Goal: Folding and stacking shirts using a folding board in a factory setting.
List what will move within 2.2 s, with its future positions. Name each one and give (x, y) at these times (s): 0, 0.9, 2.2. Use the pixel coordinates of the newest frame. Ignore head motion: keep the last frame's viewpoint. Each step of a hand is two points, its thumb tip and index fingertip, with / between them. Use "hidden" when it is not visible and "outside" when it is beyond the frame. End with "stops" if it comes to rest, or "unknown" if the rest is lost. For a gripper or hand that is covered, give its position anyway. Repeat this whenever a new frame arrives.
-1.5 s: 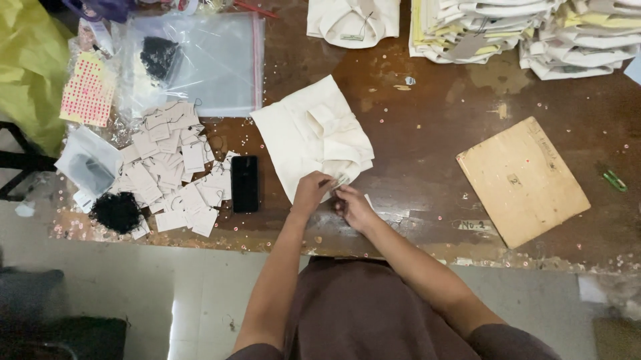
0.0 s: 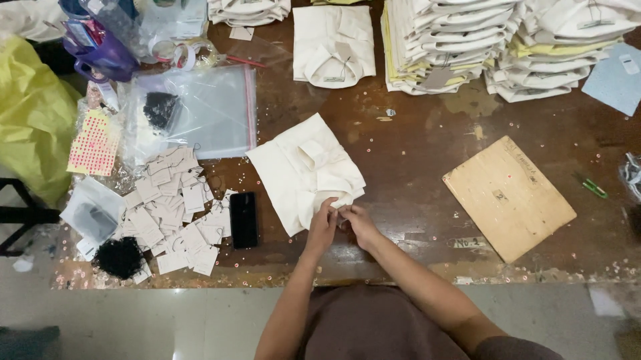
folded cream shirt: (306, 172) (304, 171) outside
beige hang tag with black string: hidden (342, 234) outside
left hand: (337, 210)/(338, 200) (302, 216)/(295, 207) outside
right hand: (341, 209)/(339, 212) (339, 232)/(345, 221) outside

